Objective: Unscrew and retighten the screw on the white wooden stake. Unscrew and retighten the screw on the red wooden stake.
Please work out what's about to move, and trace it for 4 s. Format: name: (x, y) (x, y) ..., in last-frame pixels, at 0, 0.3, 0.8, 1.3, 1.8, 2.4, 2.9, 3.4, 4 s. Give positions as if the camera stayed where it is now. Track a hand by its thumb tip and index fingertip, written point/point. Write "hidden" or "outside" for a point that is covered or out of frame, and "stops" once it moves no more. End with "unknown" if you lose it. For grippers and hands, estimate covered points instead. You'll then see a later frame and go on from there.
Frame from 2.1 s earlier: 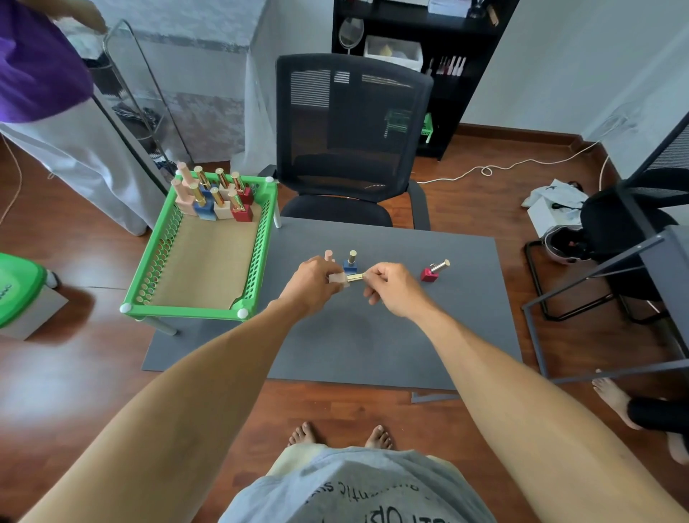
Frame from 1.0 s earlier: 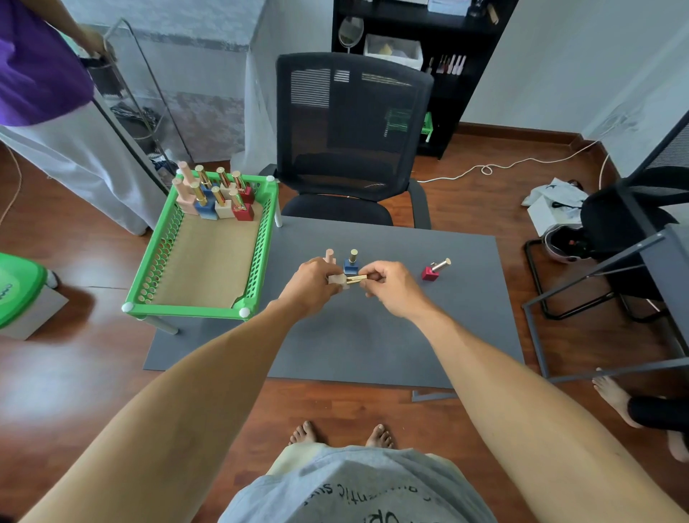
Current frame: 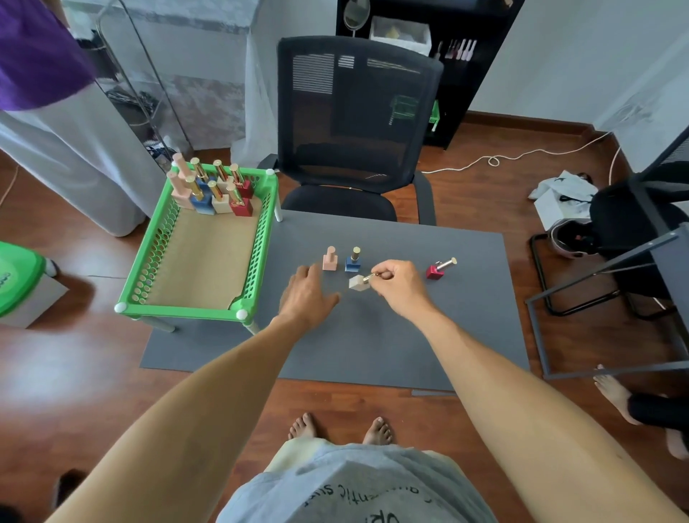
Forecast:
white wooden stake with gold screw: (360, 283) (378, 272) (381, 259) stops
red wooden stake with gold screw: (436, 270) (436, 270) (436, 270) (436, 270) (436, 270) (437, 269) (431, 274) (411, 277) (374, 283)
left hand: (338, 294)/(319, 269) (335, 309)/(297, 273) (342, 313)/(300, 280) (344, 312)/(300, 280) (344, 313)/(301, 282) (343, 313)/(300, 281) (338, 315)/(300, 279) (333, 313)/(305, 289) (330, 293)/(327, 283)
right hand: (373, 280)/(371, 280) (389, 273)/(388, 276) (389, 262)/(388, 265) (389, 261)/(388, 264) (395, 279)/(408, 274) (423, 268)/(437, 274) (420, 279)/(430, 280) (396, 281)/(407, 280) (368, 290)/(368, 286)

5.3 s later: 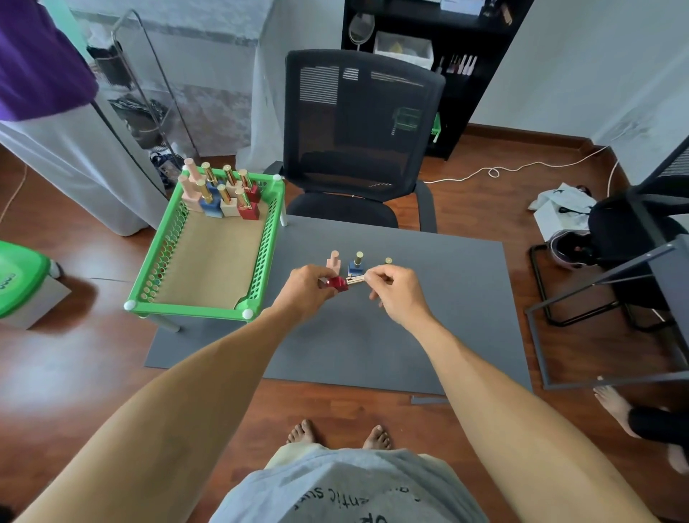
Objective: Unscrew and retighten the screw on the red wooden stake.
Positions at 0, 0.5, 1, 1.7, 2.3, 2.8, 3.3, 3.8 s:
right hand: (371, 275)/(366, 280) (369, 279)/(368, 276) (374, 286)/(371, 278) (372, 282)/(372, 266) (371, 284)/(370, 281) (371, 285)/(369, 280) (373, 276)/(372, 285) (376, 272)/(375, 295)

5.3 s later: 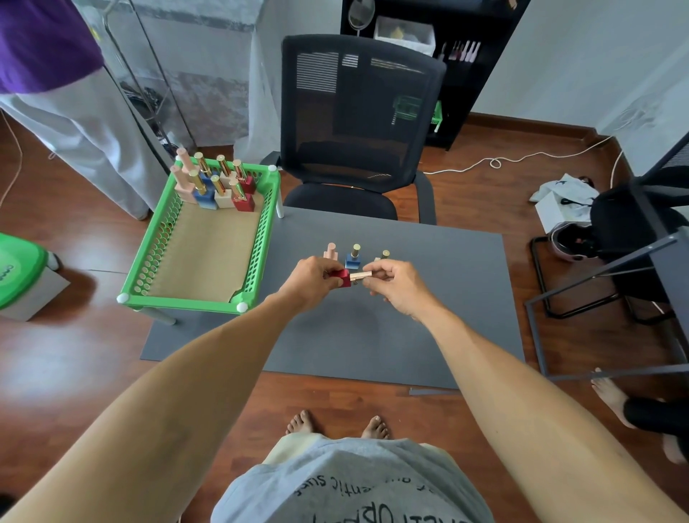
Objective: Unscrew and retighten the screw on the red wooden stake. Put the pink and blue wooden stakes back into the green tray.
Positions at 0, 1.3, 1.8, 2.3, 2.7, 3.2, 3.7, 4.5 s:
red wooden stake with gold screw: (343, 278) (356, 293) (400, 293) (416, 267) stops
left hand: (340, 280)/(344, 275) (350, 292)/(356, 291) (358, 295)/(336, 288) (357, 305)/(311, 282) (357, 305)/(311, 281) (349, 300)/(313, 281) (328, 250)/(322, 238) (325, 237)/(326, 239)
right hand: (365, 281)/(363, 273) (376, 280)/(373, 288) (410, 282)/(411, 286) (424, 263)/(438, 269) (422, 261)/(432, 270) (422, 252)/(425, 242) (363, 253)/(367, 241) (375, 245)/(375, 251)

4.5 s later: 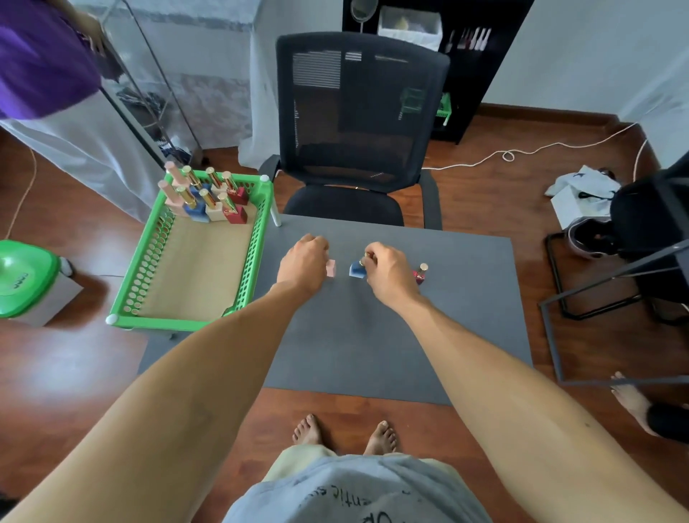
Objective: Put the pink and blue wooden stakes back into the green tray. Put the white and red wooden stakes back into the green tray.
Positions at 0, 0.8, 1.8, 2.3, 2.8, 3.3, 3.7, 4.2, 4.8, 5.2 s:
pink wooden stake: (329, 267) (210, 216) (173, 208) (179, 206) stops
blue wooden stake with gold screw: (357, 270) (260, 224) (196, 214) (193, 206) stops
left hand: (319, 250)/(321, 251) (187, 209)/(200, 217) (147, 191)/(153, 194) (152, 188)/(161, 188) (137, 160)/(141, 158) (230, 180)/(222, 142) (334, 224)/(321, 183) (388, 263)/(374, 231) (381, 266)/(382, 266) (371, 253)/(374, 252)
right hand: (372, 257)/(372, 264) (272, 210)/(277, 221) (183, 196)/(186, 205) (184, 189)/(184, 199) (192, 173)/(203, 172) (282, 198)/(311, 168) (388, 239)/(417, 212) (430, 268)/(444, 247) (425, 270)/(427, 272) (428, 257)/(430, 263)

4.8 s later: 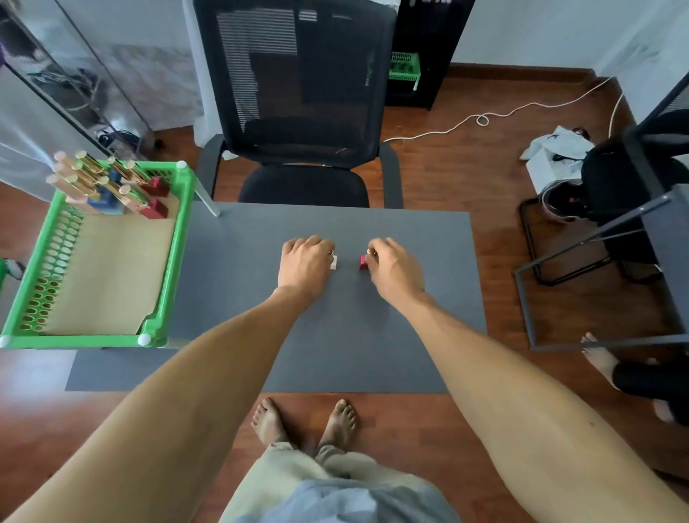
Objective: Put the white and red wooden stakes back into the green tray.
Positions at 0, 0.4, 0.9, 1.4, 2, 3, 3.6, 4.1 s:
white wooden stake with gold screw: (333, 262) (322, 252) (250, 223) (115, 218) (123, 217) (125, 202) stops
red wooden stake with gold screw: (365, 262) (362, 253) (302, 224) (169, 217) (146, 219) (131, 202) (150, 199) (150, 199)
left hand: (324, 253)/(327, 253) (309, 240)/(314, 239) (227, 212)/(235, 204) (75, 214)/(81, 203) (74, 214)/(82, 205) (94, 194)/(75, 190) (61, 239)/(35, 205) (53, 244)/(52, 210)
right hand: (373, 254)/(375, 256) (372, 241)/(376, 248) (310, 205)/(314, 214) (163, 196)/(175, 205) (135, 203)/(147, 208) (112, 185)/(137, 181) (138, 214)/(168, 174) (138, 205)/(159, 177)

